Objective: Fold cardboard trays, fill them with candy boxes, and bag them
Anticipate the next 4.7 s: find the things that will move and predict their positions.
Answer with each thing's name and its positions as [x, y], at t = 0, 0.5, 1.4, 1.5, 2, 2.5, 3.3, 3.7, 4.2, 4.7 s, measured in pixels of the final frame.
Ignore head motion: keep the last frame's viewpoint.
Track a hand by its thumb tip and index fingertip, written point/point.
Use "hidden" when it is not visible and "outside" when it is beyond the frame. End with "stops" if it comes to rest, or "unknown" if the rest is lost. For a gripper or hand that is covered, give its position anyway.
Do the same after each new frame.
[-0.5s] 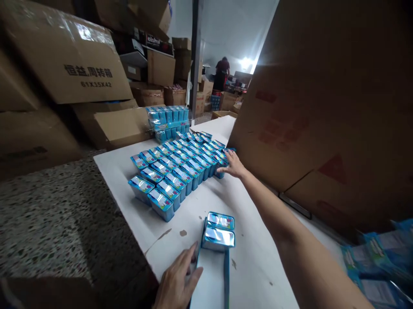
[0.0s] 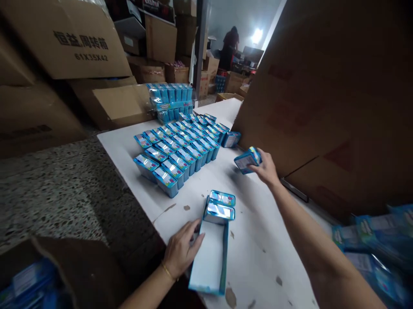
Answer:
blue cardboard tray: [212, 251] [212, 251] [212, 251] [212, 251] [212, 251] [212, 251] [216, 246] [217, 236] [221, 242] [221, 242]
pair of blue candy boxes: [247, 160] [220, 241] [222, 248] stops
pair of blue candy boxes: [168, 178] [168, 178] [168, 178] [168, 178] [162, 185] [164, 204] [218, 261] [215, 259] [226, 249] [224, 251]
left hand: [201, 237]/[202, 221] [197, 255]/[199, 230] [190, 241]/[193, 222] [191, 243]/[192, 223] [188, 246]/[190, 227] [172, 294]/[176, 270] [203, 285]/[207, 259] [201, 281]/[196, 248] [203, 282]/[208, 259] [201, 280]/[208, 259]
right hand: [250, 165]/[257, 149] [225, 258]/[221, 219] [228, 169]/[226, 160] [203, 164]/[205, 153] [162, 197]/[158, 175] [158, 231]/[158, 186] [225, 304]/[221, 271] [226, 308]/[225, 281] [250, 287]/[247, 261] [251, 260]/[232, 242]

